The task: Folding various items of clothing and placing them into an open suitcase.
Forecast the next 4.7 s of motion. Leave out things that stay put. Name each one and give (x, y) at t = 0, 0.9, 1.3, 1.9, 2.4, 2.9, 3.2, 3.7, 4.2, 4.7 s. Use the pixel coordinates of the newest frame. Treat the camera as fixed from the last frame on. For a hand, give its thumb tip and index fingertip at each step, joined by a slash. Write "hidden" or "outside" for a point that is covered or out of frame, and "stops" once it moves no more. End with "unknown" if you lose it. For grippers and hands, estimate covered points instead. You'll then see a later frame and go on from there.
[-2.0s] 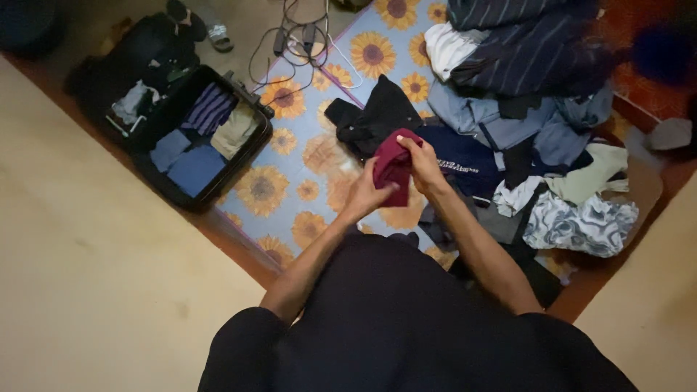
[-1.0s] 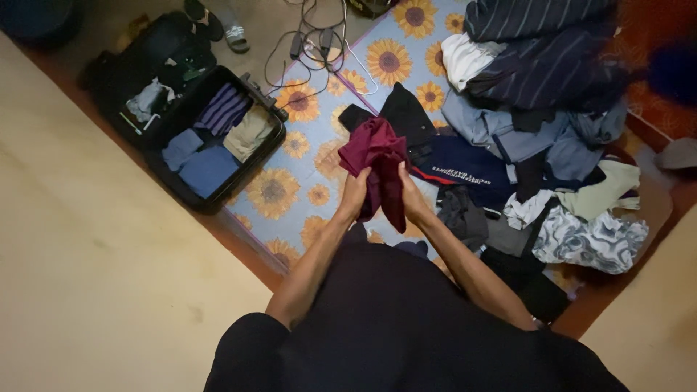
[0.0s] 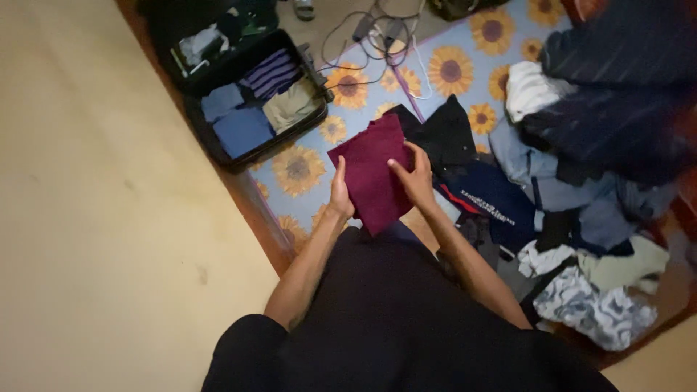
maroon garment: (374, 172) (336, 151) (315, 166) (273, 161) (265, 143) (246, 121) (246, 119) (228, 71) stops
left hand: (340, 156)/(369, 155) (285, 157)/(299, 143) (260, 171)/(267, 168) (224, 166)/(216, 155) (215, 141)/(211, 135) (218, 141)/(210, 122) (224, 141)/(217, 129) (242, 136)/(239, 131) (311, 137)/(306, 132) (380, 161)/(377, 148)
right hand: (394, 161)/(405, 142) (351, 145)/(345, 135) (304, 141)/(296, 121) (252, 131)/(250, 127) (254, 113)/(254, 110) (244, 119)/(235, 105) (246, 126)/(240, 109) (249, 135)/(248, 139) (310, 123)/(295, 126) (391, 156)/(372, 144)

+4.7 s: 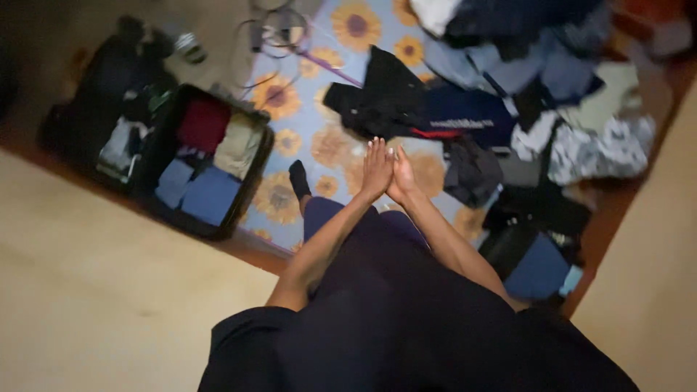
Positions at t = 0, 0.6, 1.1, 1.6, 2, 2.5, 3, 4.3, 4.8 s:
black trousers: (379, 100) (379, 100) (379, 100) (379, 100) (379, 100) (379, 100) (379, 100) (395, 103) (445, 87)
left hand: (390, 152)/(381, 139) (411, 169)/(409, 159) (448, 166)/(450, 156) (461, 154)/(465, 145) (445, 148)/(444, 141) (433, 132)/(430, 141) (420, 142)/(417, 144) (407, 124)/(411, 127) (444, 108)/(449, 109)
right hand: (400, 145)/(376, 141) (428, 164)/(402, 156) (456, 152)/(441, 149) (474, 138)/(461, 138) (449, 143)/(438, 143) (471, 123)/(456, 129) (464, 120)/(448, 124) (428, 160)/(421, 163) (474, 121)/(469, 120)

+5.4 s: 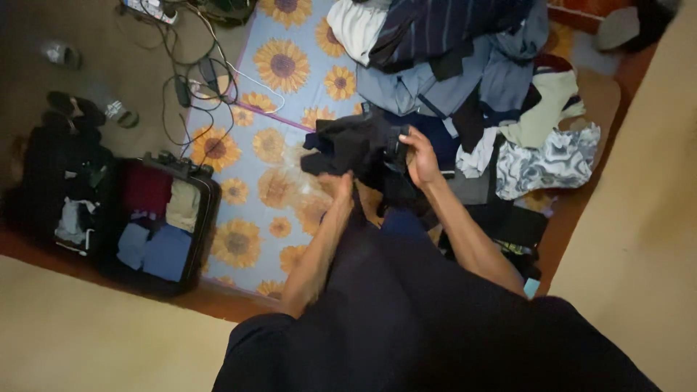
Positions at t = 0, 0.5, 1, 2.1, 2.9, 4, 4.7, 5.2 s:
black trousers: (359, 147) (352, 167) (337, 163) (378, 129) (378, 126) (376, 135) stops
left hand: (348, 166)/(330, 167) (353, 168)/(354, 147) (299, 159)/(291, 148) (317, 125)/(313, 121) (371, 170)/(371, 135) (360, 162)/(363, 133) (343, 147)/(350, 136) (333, 143)/(336, 135)
right hand: (403, 136)/(397, 131) (375, 157)/(367, 149) (387, 175)/(400, 161) (443, 119)/(449, 116) (396, 140)/(389, 135) (394, 132)/(399, 128) (430, 117)/(439, 118) (417, 155)/(417, 127)

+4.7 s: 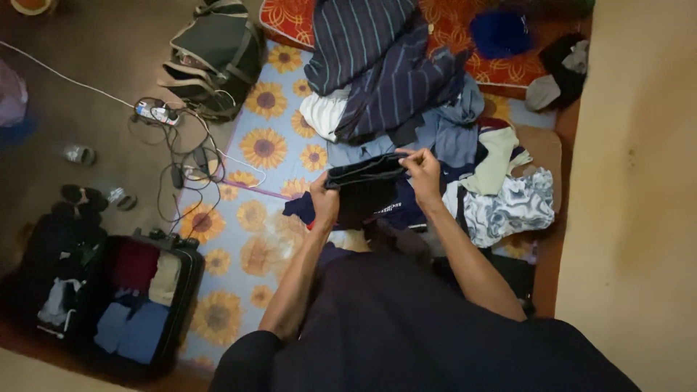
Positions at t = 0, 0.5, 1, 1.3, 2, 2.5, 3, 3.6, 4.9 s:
black trousers: (366, 191) (367, 187) (366, 184) (360, 207) (357, 199) (363, 175) (369, 182) (363, 182) (360, 170)
left hand: (336, 183)/(342, 174) (327, 176)/(330, 170) (333, 166)/(301, 136) (373, 186)/(378, 143) (365, 175)/(357, 165) (333, 153)/(320, 149) (346, 158)/(336, 151) (350, 131)/(352, 125) (340, 164)/(353, 160)
right hand: (403, 158)/(410, 159) (393, 181)/(391, 161) (390, 180)/(391, 180) (376, 200)/(381, 196) (387, 186)/(383, 185) (419, 167)/(409, 157) (418, 170)/(425, 160) (388, 186)/(385, 171) (375, 172)/(386, 167)

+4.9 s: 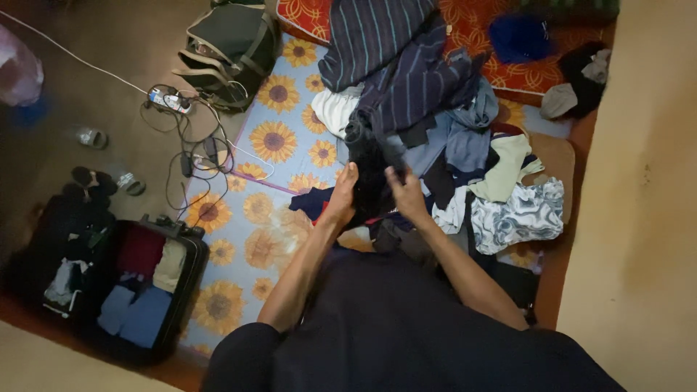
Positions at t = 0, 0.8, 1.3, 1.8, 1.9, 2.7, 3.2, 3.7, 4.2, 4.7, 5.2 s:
black trousers: (370, 169) (377, 176) (381, 158) (389, 164) (382, 176) (377, 190) (380, 184) (381, 195) (384, 178) (384, 185) (374, 201)
left hand: (350, 162)/(364, 158) (352, 181)/(356, 164) (355, 181)/(355, 154) (362, 182)/(358, 169) (358, 173)/(355, 166) (336, 199)/(350, 185) (346, 186)/(351, 176) (349, 184)/(358, 182) (335, 170)/(349, 167) (353, 171)/(362, 165) (365, 191)/(362, 176)
right hand: (386, 171)/(397, 166) (395, 160)/(404, 133) (414, 155)/(408, 145) (442, 152)/(421, 152) (431, 164)/(415, 168) (438, 176)/(434, 158) (444, 173)/(437, 154) (424, 177)/(427, 161) (451, 158)/(435, 155) (411, 181)/(411, 171) (398, 183)/(389, 178)

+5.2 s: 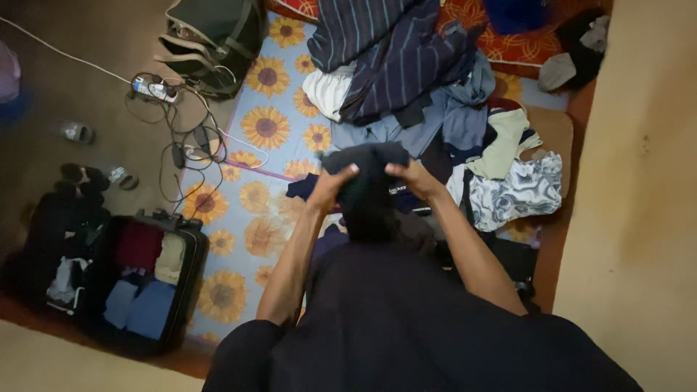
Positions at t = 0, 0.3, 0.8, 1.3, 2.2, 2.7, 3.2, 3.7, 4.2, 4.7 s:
black trousers: (368, 183) (371, 171) (366, 187) (381, 175) (381, 181) (376, 184) (372, 180) (376, 184) stops
left hand: (358, 173)/(355, 158) (350, 169)/(357, 166) (350, 159)/(351, 156) (380, 194)/(377, 156) (357, 161)/(357, 170) (362, 168)/(366, 162) (362, 155)/(365, 160) (373, 165)/(374, 160) (373, 164)/(375, 155) (363, 175)/(372, 155)
right hand: (392, 163)/(382, 159) (388, 166)/(383, 160) (385, 177)/(378, 169) (400, 158)/(390, 158) (403, 161)/(385, 165) (402, 160)/(389, 164) (396, 159)/(388, 152) (381, 167)/(390, 158) (384, 164)/(381, 149) (391, 160)/(396, 150)

